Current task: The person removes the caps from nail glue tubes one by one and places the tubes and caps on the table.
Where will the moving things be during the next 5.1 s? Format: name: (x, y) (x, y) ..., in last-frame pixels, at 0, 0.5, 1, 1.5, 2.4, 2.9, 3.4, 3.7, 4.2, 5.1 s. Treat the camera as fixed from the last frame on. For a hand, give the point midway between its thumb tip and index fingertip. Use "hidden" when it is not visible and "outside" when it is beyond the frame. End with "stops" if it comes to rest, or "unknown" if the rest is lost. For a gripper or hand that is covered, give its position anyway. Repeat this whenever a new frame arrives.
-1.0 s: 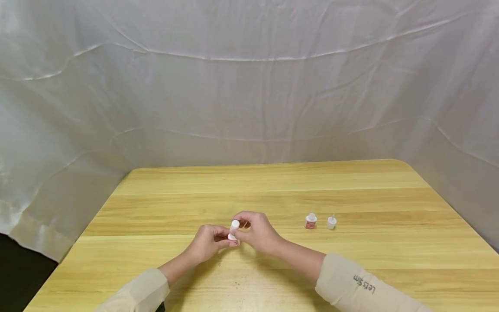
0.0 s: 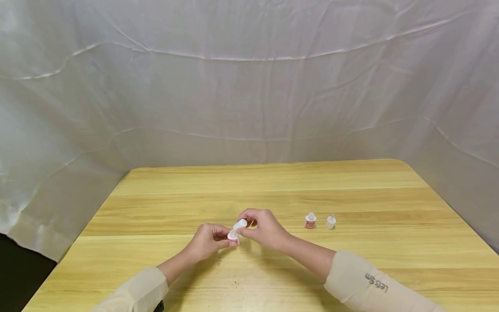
white nail glue brush cap: (240, 225) (243, 225) (246, 227) (248, 231) (253, 234) (253, 235) (255, 236) stops
right hand: (238, 228) (243, 229) (243, 230) (244, 233) (249, 236) (251, 237) (254, 236) (254, 237) stops

